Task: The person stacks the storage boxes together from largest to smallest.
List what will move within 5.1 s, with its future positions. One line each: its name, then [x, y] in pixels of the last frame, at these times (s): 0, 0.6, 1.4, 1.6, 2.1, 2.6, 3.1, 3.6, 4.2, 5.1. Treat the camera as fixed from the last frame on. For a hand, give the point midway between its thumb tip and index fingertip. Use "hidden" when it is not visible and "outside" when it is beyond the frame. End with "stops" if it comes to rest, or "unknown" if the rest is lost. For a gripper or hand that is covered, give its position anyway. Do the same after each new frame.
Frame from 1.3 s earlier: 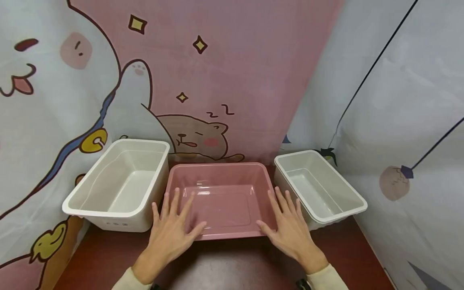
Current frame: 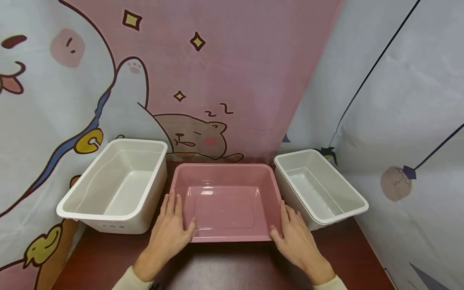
medium white storage box: [118, 186] [118, 186] [118, 186] [118, 186] [118, 186] [117, 187] [122, 188] [124, 188] [124, 187] [118, 172]
left hand: [191, 208] [194, 210] [149, 197] [127, 200] [99, 208] [96, 214] [94, 219] [95, 220] [96, 218] [90, 210]
right hand: [283, 214] [287, 219] [263, 199] [254, 192] [233, 178] [212, 171] [187, 162] [175, 156] [175, 156] [184, 141]

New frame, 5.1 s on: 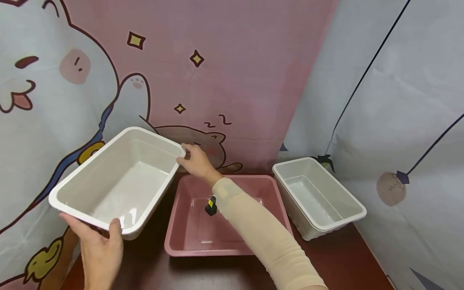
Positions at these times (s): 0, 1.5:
medium white storage box: [120, 181] [161, 169]
left hand: [92, 219] [119, 196]
right hand: [185, 151] [231, 147]

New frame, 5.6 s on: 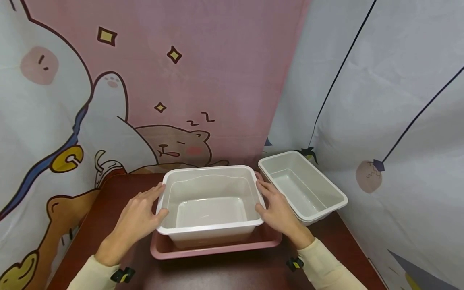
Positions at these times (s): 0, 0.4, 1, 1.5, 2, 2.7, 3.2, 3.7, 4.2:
small white storage box: [301, 188] [301, 188] [301, 188] [301, 188] [301, 188] [306, 186] [307, 185] stops
left hand: [169, 197] [169, 196] [179, 187] [205, 172] [239, 164] [275, 166] stops
right hand: [262, 193] [262, 192] [274, 190] [309, 192] [331, 200] [340, 208] [340, 207] [342, 209] [344, 209]

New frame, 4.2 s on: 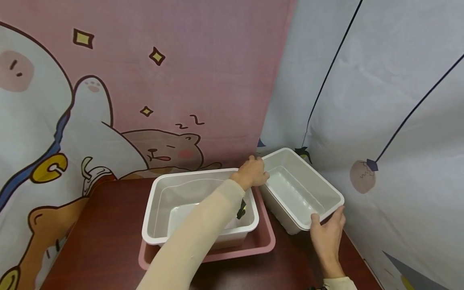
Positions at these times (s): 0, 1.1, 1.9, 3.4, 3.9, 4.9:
small white storage box: [299, 190] [301, 166] [284, 157] [230, 156] [223, 161] [208, 170]
left hand: [268, 169] [258, 140] [235, 136] [178, 147] [168, 156] [157, 169]
right hand: [338, 210] [345, 189] [335, 177] [292, 159] [284, 159] [268, 161]

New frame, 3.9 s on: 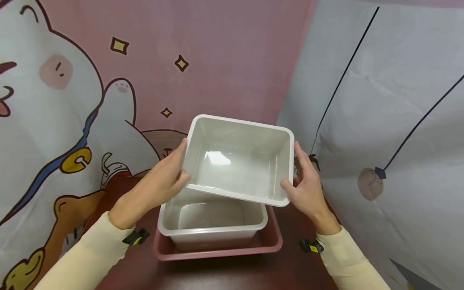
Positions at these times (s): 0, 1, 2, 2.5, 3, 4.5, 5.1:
small white storage box: [239, 160] [225, 167] [218, 173] [216, 176] [217, 178] [215, 189] [214, 194]
left hand: [189, 153] [179, 164] [173, 172] [172, 175] [173, 179] [174, 189] [174, 195]
right hand: [294, 161] [279, 163] [269, 166] [267, 169] [269, 171] [264, 178] [260, 184]

